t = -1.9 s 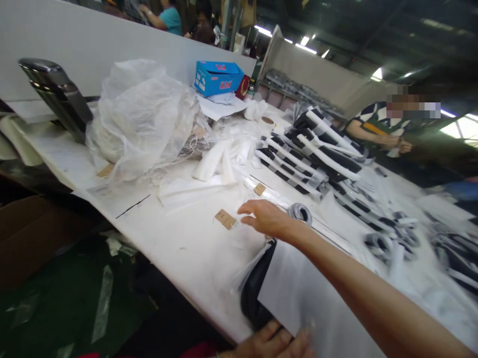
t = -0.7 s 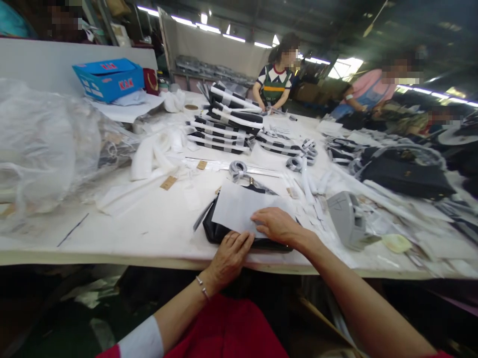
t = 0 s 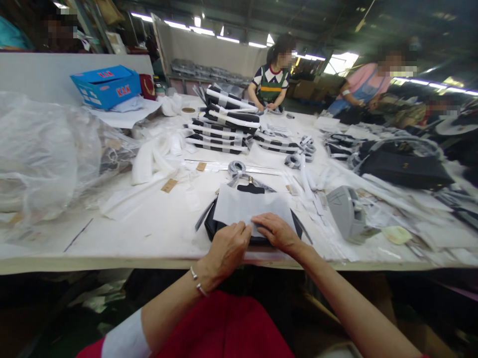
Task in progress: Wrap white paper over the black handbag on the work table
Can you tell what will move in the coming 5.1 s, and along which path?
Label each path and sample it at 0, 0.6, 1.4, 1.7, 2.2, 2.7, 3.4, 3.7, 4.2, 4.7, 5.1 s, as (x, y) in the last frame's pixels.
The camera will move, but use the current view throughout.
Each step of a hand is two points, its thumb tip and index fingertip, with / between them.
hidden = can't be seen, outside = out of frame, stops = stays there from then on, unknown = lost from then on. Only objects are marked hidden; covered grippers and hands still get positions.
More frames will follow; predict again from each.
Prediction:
left hand: (246, 234)/(250, 233) (248, 226)/(254, 222) (249, 231)/(255, 231) (249, 231)/(251, 234) (245, 227)/(255, 216) (246, 225)/(254, 217) (240, 219)/(247, 215) (243, 219)/(247, 218) (251, 214)/(251, 216) (249, 225)/(251, 212) (251, 225)/(250, 210)
right hand: (259, 229)/(250, 222) (261, 228)/(257, 225) (257, 227)/(256, 227) (257, 227)/(257, 230) (255, 227)/(254, 223) (251, 227)/(249, 227) (250, 225)/(247, 221) (250, 226)/(245, 223) (254, 227)/(252, 224) (249, 228)/(248, 220) (251, 217)/(249, 205)

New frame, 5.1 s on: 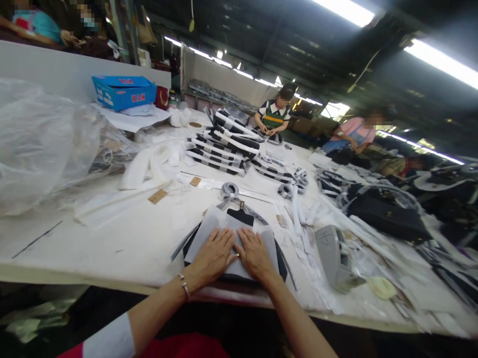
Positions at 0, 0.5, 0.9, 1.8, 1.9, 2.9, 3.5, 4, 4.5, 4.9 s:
white paper sheet: (235, 241) (238, 238) (243, 246) (240, 248) stops
left hand: (236, 255)/(238, 238) (247, 258)/(246, 234) (247, 264)/(244, 236) (247, 262)/(245, 237) (247, 262)/(246, 237) (234, 240)/(234, 226) (237, 239)/(231, 233) (236, 235)/(232, 234) (239, 236)/(231, 230) (241, 245)/(242, 234)
right hand: (237, 246)/(238, 231) (242, 247)/(239, 232) (248, 228)/(247, 221) (243, 217)/(243, 212) (246, 216)/(245, 205) (237, 232)/(237, 229) (240, 230)/(239, 234) (239, 229)/(240, 236) (242, 224)/(243, 228) (247, 226)/(247, 214)

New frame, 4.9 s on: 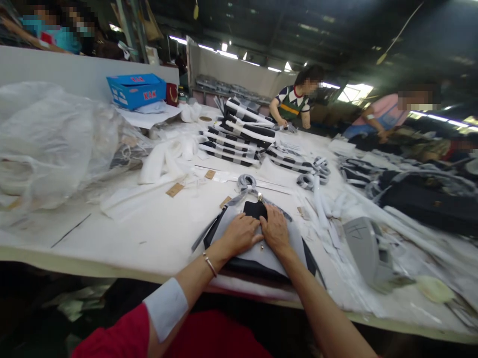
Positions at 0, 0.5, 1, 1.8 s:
left hand: (261, 237)/(261, 225) (263, 238)/(259, 228) (263, 238)/(258, 226) (255, 229)/(250, 236)
right hand: (265, 217)/(265, 205) (257, 208)/(263, 198) (263, 200)/(265, 193) (264, 250)/(259, 249)

